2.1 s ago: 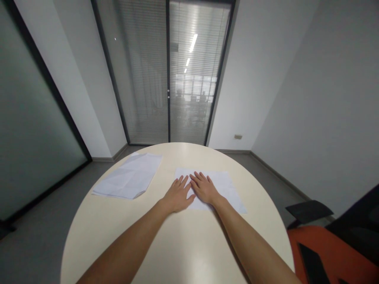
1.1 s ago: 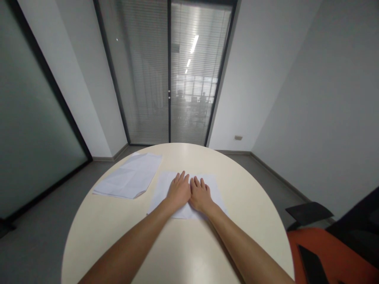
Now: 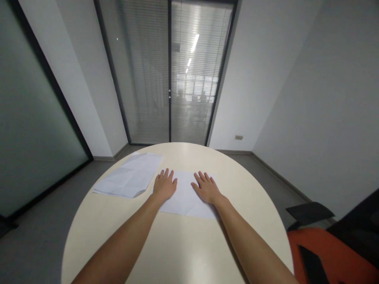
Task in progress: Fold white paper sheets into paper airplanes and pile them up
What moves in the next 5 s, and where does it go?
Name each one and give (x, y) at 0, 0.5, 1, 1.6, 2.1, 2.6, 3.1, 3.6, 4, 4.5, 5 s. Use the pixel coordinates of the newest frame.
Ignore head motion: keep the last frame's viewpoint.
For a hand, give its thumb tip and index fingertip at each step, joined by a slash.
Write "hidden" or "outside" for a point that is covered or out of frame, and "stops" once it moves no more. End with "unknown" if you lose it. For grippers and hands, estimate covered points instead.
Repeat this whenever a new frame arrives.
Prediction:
white paper sheet: (185, 192) (190, 189) (187, 185) (187, 177) (187, 177) (188, 177) (190, 174) (191, 174) (189, 175) (189, 173) (189, 171)
left hand: (176, 179)/(173, 172) (188, 187)/(186, 177) (186, 185)/(186, 181) (189, 201)/(191, 186) (183, 199)/(185, 190) (180, 197)/(183, 193) (174, 184)/(172, 185) (173, 180)/(171, 180) (170, 176)/(170, 176) (169, 174)/(168, 172) (171, 177)/(170, 170)
right hand: (192, 183)/(195, 174) (199, 180)/(205, 172) (202, 184)/(205, 182) (194, 188)/(194, 178) (192, 190)/(193, 179) (199, 193)/(196, 187) (208, 187)/(207, 185) (209, 178)/(207, 178) (207, 179)/(207, 182) (207, 175)/(211, 180) (205, 173)/(209, 178)

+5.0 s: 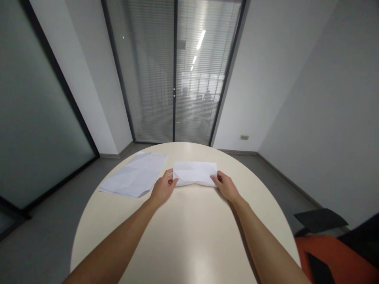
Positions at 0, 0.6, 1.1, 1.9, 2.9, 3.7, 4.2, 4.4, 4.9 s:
white paper sheet: (195, 174) (193, 171) (193, 173) (192, 175) (192, 183) (190, 185) stops
left hand: (177, 179)/(175, 171) (175, 176)/(174, 169) (175, 176)/(173, 169) (173, 178)/(171, 169) (185, 191)/(185, 180) (183, 188)/(183, 179) (187, 191)/(187, 179) stops
right hand: (212, 176)/(215, 181) (211, 173)/(211, 175) (210, 173)/(210, 174) (210, 172)/(211, 168) (201, 178)/(199, 172) (194, 190)/(192, 178) (189, 193)/(188, 179) (193, 188)/(193, 177) (193, 188)/(193, 176)

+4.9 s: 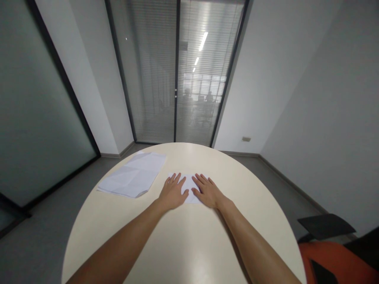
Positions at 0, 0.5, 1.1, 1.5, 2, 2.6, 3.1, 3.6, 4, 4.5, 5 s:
white paper sheet: (189, 188) (188, 188) (190, 187) (189, 187) (189, 184) (190, 182) (189, 179) (194, 177) (194, 183) (194, 203) (193, 196)
left hand: (187, 190)/(185, 178) (186, 187)/(185, 176) (183, 187)/(186, 178) (180, 186)/(181, 180) (182, 186)/(183, 182) (182, 189)/(187, 188) (180, 183)/(181, 184) (179, 176)/(178, 176) (177, 174)/(175, 171) (187, 197)/(194, 192) (187, 200)/(189, 189)
right hand: (192, 189)/(193, 177) (192, 188)/(190, 176) (194, 187)/(196, 176) (194, 187)/(196, 176) (188, 199)/(186, 185) (192, 193)/(187, 189) (204, 186)/(201, 186) (208, 180)/(206, 177) (214, 171)/(212, 171) (208, 176)/(206, 170) (193, 193)/(189, 186)

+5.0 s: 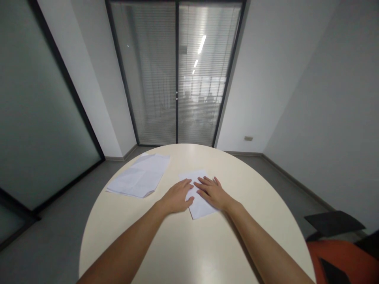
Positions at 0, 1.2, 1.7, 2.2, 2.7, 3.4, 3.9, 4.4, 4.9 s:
white paper sheet: (198, 193) (192, 185) (191, 182) (192, 181) (193, 181) (193, 180) (193, 178) stops
left hand: (192, 197)/(194, 187) (183, 183)/(184, 177) (185, 185)/(189, 183) (186, 186)/(189, 182) (192, 194)/(193, 193) (191, 192)/(192, 193) (191, 189)/(191, 191) (189, 187)/(189, 189) (188, 187)/(190, 182)
right hand: (198, 191)/(194, 184) (200, 190)/(198, 180) (198, 196)/(194, 184) (198, 198)/(195, 188) (201, 202)/(198, 193) (206, 195)/(205, 195) (206, 187)/(208, 192) (208, 183)/(209, 188) (208, 182)/(205, 177)

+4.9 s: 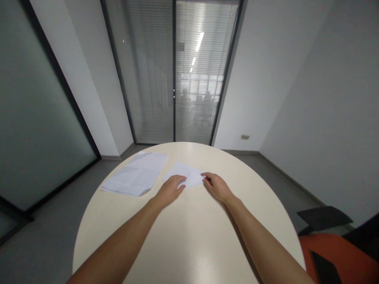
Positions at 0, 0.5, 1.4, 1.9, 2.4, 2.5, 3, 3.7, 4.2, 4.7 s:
white paper sheet: (188, 175) (189, 177) (190, 177) (189, 178) (189, 180) (189, 181) (188, 182) (186, 186) stops
left hand: (184, 185)/(186, 180) (186, 187)/(190, 184) (186, 187)/(190, 183) (186, 189)/(190, 184) (187, 191)/(192, 183) (188, 192)/(193, 183) (190, 196)/(193, 184) (188, 191)/(193, 185) (188, 194)/(191, 184) (186, 193)/(188, 181)
right hand: (204, 180)/(201, 176) (194, 187)/(189, 181) (194, 190)/(193, 178) (194, 191)/(191, 181) (198, 185)/(196, 179) (199, 184)/(197, 179) (198, 186)/(193, 183) (196, 187)/(193, 183) (197, 186)/(193, 183) (199, 191)/(195, 191)

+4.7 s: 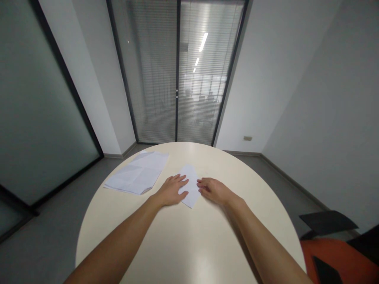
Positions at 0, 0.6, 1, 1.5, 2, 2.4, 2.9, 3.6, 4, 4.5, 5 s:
white paper sheet: (187, 185) (188, 185) (189, 181) (189, 181) (191, 183) (192, 185) (192, 185) (192, 181) (192, 177) (193, 179) (193, 181)
left hand: (187, 193)/(189, 181) (186, 188)/(188, 185) (190, 192)/(191, 189) (191, 203)/(192, 193) (193, 204)/(194, 196) (192, 210)/(195, 197) (192, 210)/(196, 196) (191, 202)/(194, 191) (186, 187)/(187, 186) (183, 183)/(185, 179) (182, 184)/(185, 180)
right hand: (201, 190)/(196, 190) (199, 195)/(197, 188) (201, 191)/(200, 185) (201, 191)/(200, 186) (202, 187)/(198, 183) (203, 183)/(201, 175) (203, 186)/(199, 184) (200, 195)/(197, 185) (201, 187)/(198, 187) (201, 188)/(199, 186) (200, 193)/(195, 183)

